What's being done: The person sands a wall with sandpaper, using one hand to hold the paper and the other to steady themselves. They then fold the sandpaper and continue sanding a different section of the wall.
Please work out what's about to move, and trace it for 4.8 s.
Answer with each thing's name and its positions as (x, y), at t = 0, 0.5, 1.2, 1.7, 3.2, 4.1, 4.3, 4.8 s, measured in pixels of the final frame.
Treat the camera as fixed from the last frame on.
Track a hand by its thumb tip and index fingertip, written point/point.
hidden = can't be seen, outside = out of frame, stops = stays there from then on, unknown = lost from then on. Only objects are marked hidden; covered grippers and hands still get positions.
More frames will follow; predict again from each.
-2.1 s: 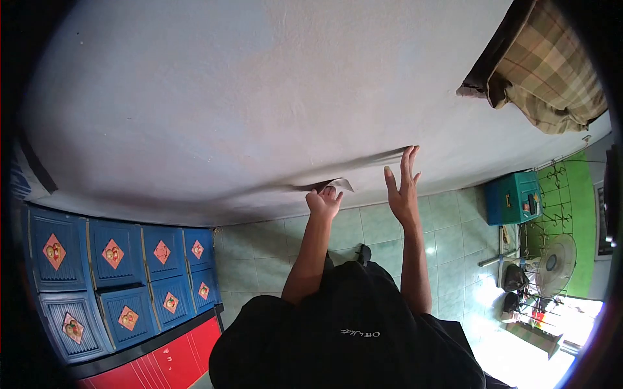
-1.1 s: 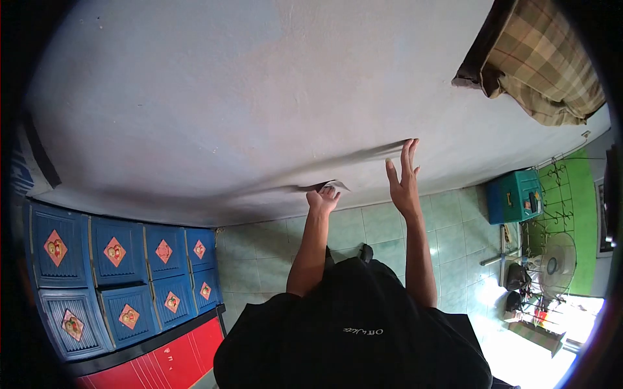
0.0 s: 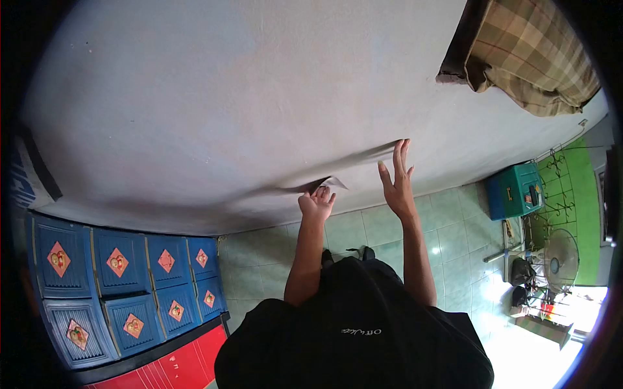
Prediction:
brown sandpaper sheet: (329, 184) (311, 184) (307, 192) (309, 192) (349, 187) (350, 184) (353, 178) (354, 177)
left hand: (306, 189)/(320, 183) (286, 189)/(301, 180) (287, 188)/(299, 184) (290, 187)/(302, 185) (331, 183)/(340, 176) (331, 179)/(339, 173) (337, 179)/(347, 170) (340, 178)/(350, 170)

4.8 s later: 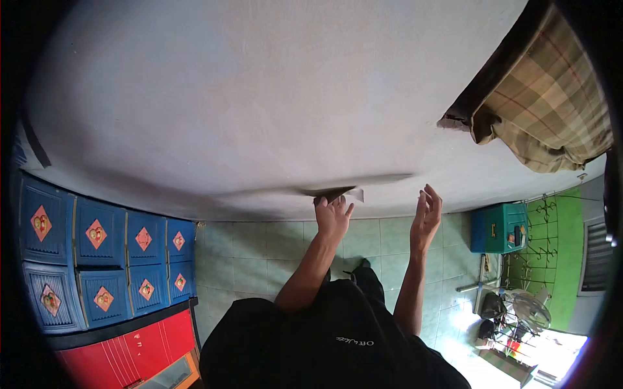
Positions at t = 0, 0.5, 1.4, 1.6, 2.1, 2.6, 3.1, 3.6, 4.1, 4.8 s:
brown sandpaper sheet: (339, 194) (345, 195) (346, 198) (348, 190) (345, 191) (334, 195) (323, 195) (308, 199) (310, 199) (314, 190)
left hand: (324, 194)/(336, 187) (333, 192)/(342, 182) (331, 191)/(340, 181) (339, 185)/(344, 174) (330, 184)/(338, 172) (320, 189)/(329, 176) (309, 186)/(316, 173) (295, 190)/(299, 178) (292, 192)/(300, 181) (303, 187)/(313, 173)
right hand: (424, 194)/(426, 186) (440, 176)/(436, 173) (430, 174)/(433, 174) stops

